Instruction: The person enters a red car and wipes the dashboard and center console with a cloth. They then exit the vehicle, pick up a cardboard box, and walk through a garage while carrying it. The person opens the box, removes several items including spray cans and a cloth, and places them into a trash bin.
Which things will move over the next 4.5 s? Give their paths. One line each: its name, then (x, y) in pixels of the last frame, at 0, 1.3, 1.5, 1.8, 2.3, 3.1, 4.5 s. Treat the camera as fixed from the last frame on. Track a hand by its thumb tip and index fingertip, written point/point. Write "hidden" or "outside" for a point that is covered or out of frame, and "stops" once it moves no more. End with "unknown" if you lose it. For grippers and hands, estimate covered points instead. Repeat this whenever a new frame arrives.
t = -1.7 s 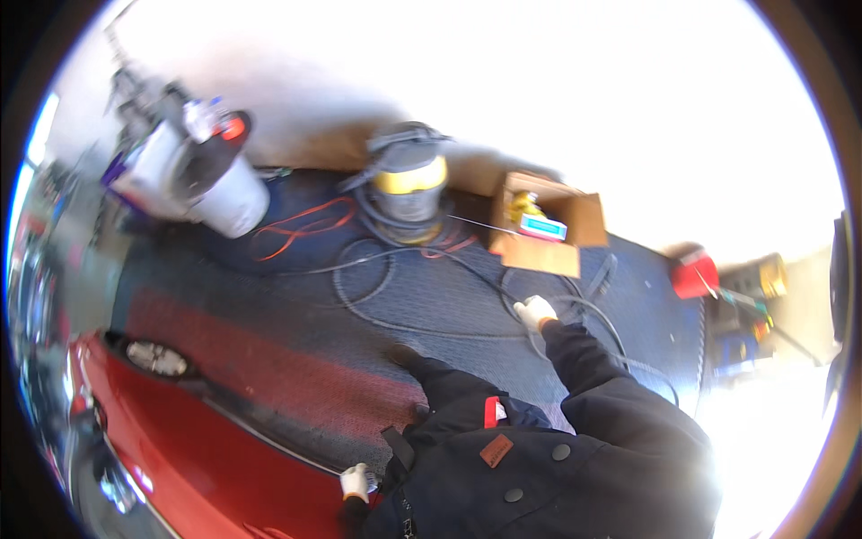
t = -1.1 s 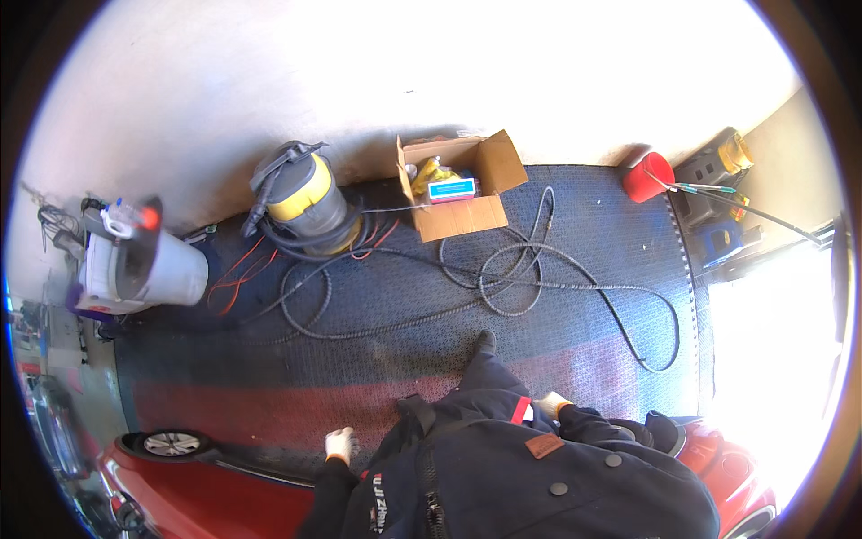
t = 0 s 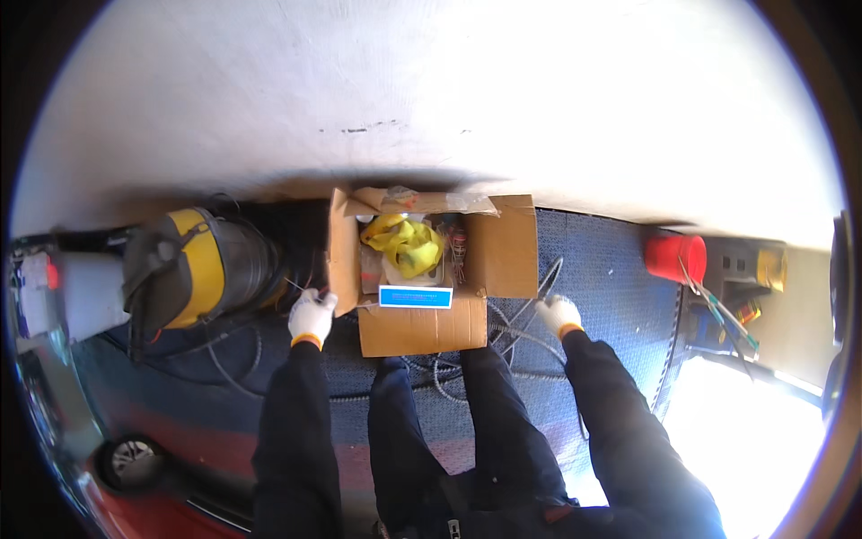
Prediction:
open brown cardboard box: (426, 269) (342, 249) (292, 227) (249, 196) (172, 218) (85, 152) (48, 149)
thin white plastic strip: (295, 284) (304, 381) (269, 378) (219, 377) hidden hidden (44, 253)
yellow spray can: (381, 226) (300, 254) (247, 235) (200, 209) (148, 227) (61, 163) (40, 170)
small blue and white carton: (415, 296) (385, 311) (339, 300) (291, 271) (186, 295) (69, 202) hidden
left hand: (332, 297)/(317, 299) (338, 358)/(335, 354) (305, 359)/(302, 351) (260, 357)/(259, 348) (201, 375)/(199, 367) (82, 284)/(83, 278) (49, 224)/(54, 225)
right hand: (540, 309)/(550, 308) (453, 184)/(475, 169) (405, 122)/(422, 106) (397, 85)/(410, 76) (300, 107)/(323, 93) (157, 18)/(144, 30) unknown

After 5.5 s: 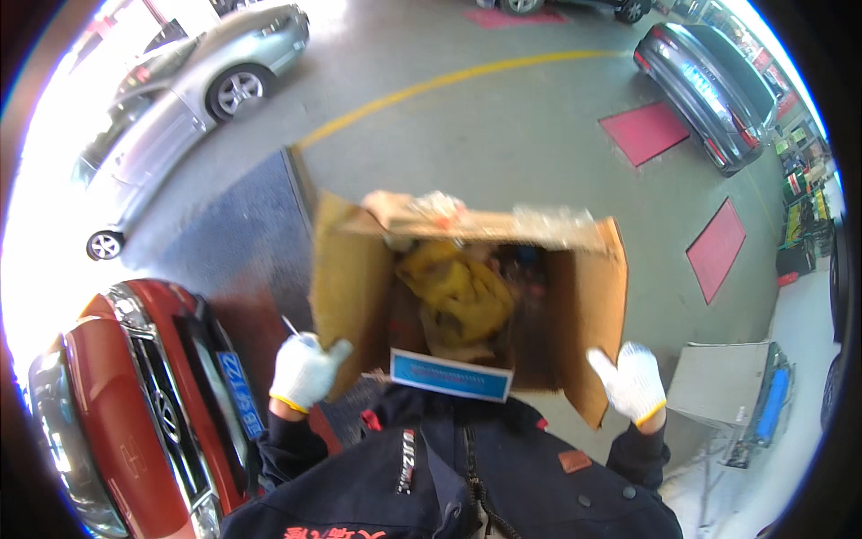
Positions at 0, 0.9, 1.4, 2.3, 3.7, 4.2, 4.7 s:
open brown cardboard box: (469, 303) (476, 274) (473, 251) (423, 180) (439, 45) (425, 25) (494, 12)
thin white plastic strip: (290, 326) hidden hidden hidden (332, 77) (358, 46) (382, 20)
yellow spray can: (426, 259) (449, 231) (443, 212) hidden hidden hidden hidden
small blue and white carton: (451, 373) (458, 353) (470, 319) (438, 236) (441, 75) (424, 47) (482, 30)
left hand: (344, 355)/(336, 363) (327, 340)/(331, 337) (355, 320)/(347, 329) (346, 269)/(347, 281) (381, 68)/(367, 86) (352, 62)/(351, 66) (434, 12)/(422, 22)
right hand: (606, 375)/(598, 364) (616, 342)/(601, 323) (618, 299)/(608, 286) (531, 181)/(553, 184) (520, 61)/(537, 64) (492, 28)/(505, 38) (555, 35)/(573, 48)

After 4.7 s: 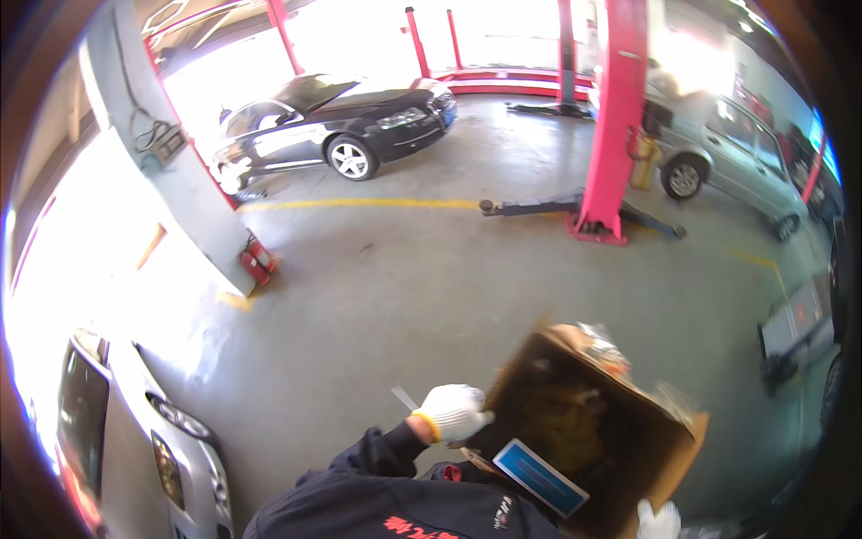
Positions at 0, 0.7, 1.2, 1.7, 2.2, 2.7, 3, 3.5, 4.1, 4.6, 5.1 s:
open brown cardboard box: (586, 434) (659, 349) (687, 326) (708, 298) (719, 290) (731, 284) (737, 273) (759, 282) (768, 262) (782, 266) (777, 222)
thin white plastic strip: (404, 399) (533, 322) (601, 282) (631, 260) (638, 233) (671, 213) (676, 211) (716, 216) (732, 213) (743, 211) (742, 175)
yellow spray can: hidden hidden hidden hidden (710, 266) (727, 264) (734, 253) (758, 262) hidden hidden hidden
small blue and white carton: (540, 477) (636, 403) (674, 369) (697, 336) (702, 307) (711, 286) (722, 283) (744, 282) (759, 269) (771, 264) (769, 222)
left hand: (491, 412)/(466, 416) (600, 346)/(580, 354) (653, 305)/(638, 310) (677, 280)/(663, 284) (671, 262)/(662, 264) (688, 245)/(680, 248) (688, 242)/(687, 244) (725, 244)/(718, 243) (736, 238)/(723, 232) (753, 235)/(743, 230) (753, 197)/(746, 196)
right hand: (639, 502)/(649, 518) (713, 424)/(725, 443) (738, 419)/(737, 414) (752, 371)/(754, 385) (750, 365)/(749, 362) (747, 345)/(746, 353) (761, 323)/(761, 344) (773, 331)/(772, 347) (789, 302)/(790, 320) (797, 303)/(797, 316) (801, 266)/(801, 272)

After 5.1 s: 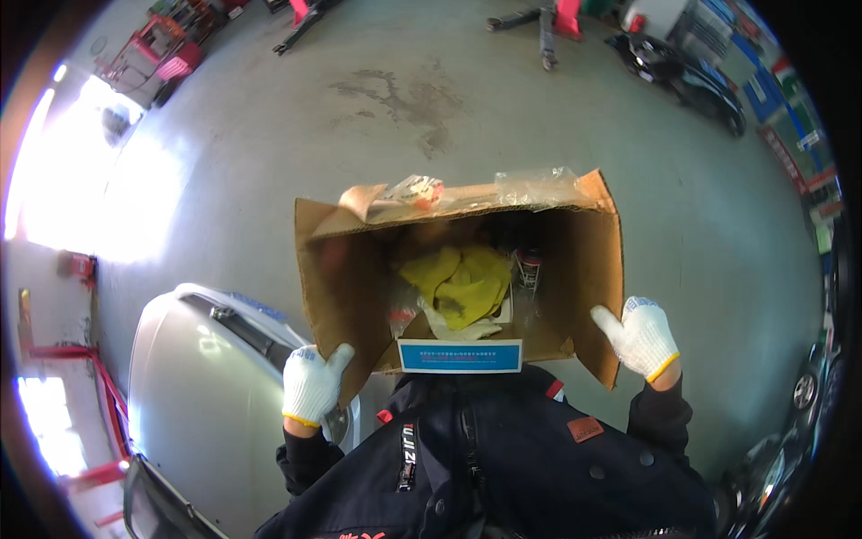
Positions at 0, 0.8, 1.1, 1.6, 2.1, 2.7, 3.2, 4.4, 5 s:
open brown cardboard box: (461, 280) (489, 244) (534, 268) (566, 438) (476, 28) outside outside outside outside
thin white plastic strip: (288, 349) (314, 304) (375, 324) (388, 469) (395, 81) outside hidden outside outside
yellow spray can: hidden (449, 210) (502, 236) (543, 412) (458, 17) outside outside outside outside
small blue and white carton: (461, 356) (484, 315) (534, 340) (545, 488) (469, 46) outside outside outside outside
left hand: (362, 344)/(350, 360) (372, 316)/(361, 323) (423, 350)/(408, 360) (434, 484)/(423, 481) (405, 52)/(401, 54) outside outside outside outside
right hand: (614, 322)/(617, 321) (619, 284)/(619, 282) (638, 314)/(642, 316) (647, 464)/(656, 462) (531, 40)/(545, 53) outside outside outside outside

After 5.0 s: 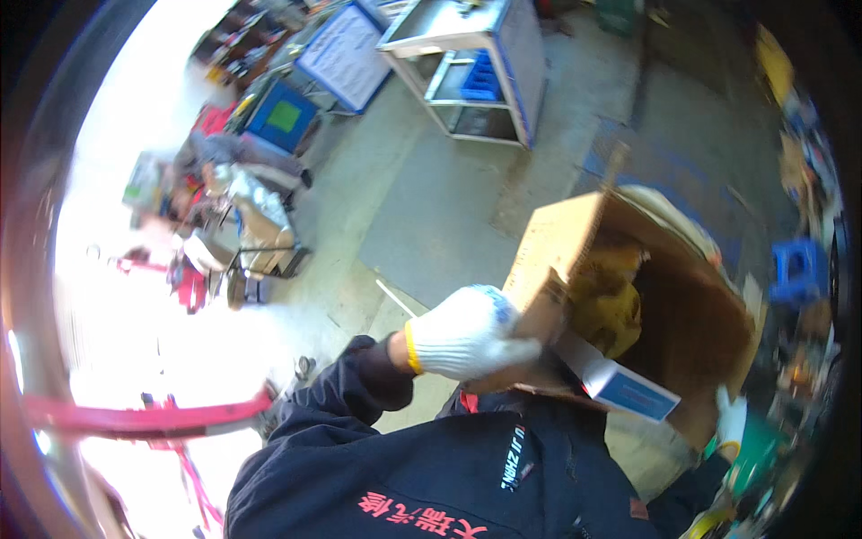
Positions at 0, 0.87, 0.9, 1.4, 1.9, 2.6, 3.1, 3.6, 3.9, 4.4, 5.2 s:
open brown cardboard box: (626, 307) (508, 340) (506, 341) (497, 316) (674, 294) (793, 405) hidden hidden hidden hidden hidden
thin white plastic strip: (396, 299) (354, 479) (351, 478) (347, 434) hidden hidden hidden hidden hidden hidden hidden
yellow spray can: (609, 264) hidden hidden hidden (796, 338) hidden hidden hidden hidden hidden hidden
small blue and white carton: (622, 385) (545, 404) (540, 406) (568, 374) (694, 337) (775, 441) hidden hidden hidden hidden hidden
crumpled clear plastic bag and paper: hidden hidden hidden hidden hidden (777, 408) (812, 413) hidden hidden hidden hidden
left hand: (534, 353)/(513, 339) (491, 441)/(468, 449) (485, 444)/(464, 452) (472, 417)/(468, 409) (615, 322)/(603, 325) (786, 383)/(790, 374) unknown
right hand: (724, 386)/(726, 392) (522, 264)/(530, 259) (517, 267)/(524, 261) (544, 281)/(548, 266) (791, 363)/(785, 334) unknown

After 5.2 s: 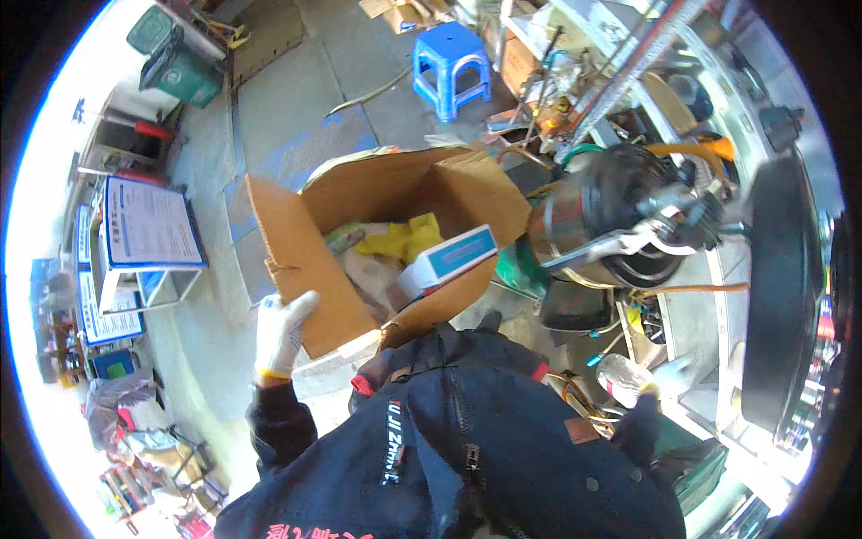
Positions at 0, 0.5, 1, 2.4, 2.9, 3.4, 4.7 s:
open brown cardboard box: (382, 248) (253, 184) (173, 97) (131, 69) (126, 75) (132, 69) (128, 67)
small blue and white carton: (447, 261) (285, 190) (224, 125) (140, 56) (132, 65) (142, 57) (134, 58)
crumpled clear plastic bag and paper: (369, 280) (232, 199) (160, 101) (139, 80) (138, 91) (125, 67) (133, 59)
left hand: (313, 303)/(316, 296) (205, 234)/(211, 237) (140, 134)/(143, 137) (124, 73)/(124, 76) (120, 76)/(120, 80) (126, 67)/(127, 69) (130, 56)/(130, 58)
right hand: (687, 347)/(700, 346) (375, 238)/(386, 201) (241, 106)/(233, 109) (151, 63)/(154, 64) (142, 86)/(145, 89) (131, 62)/(133, 65) (136, 69)/(141, 70)

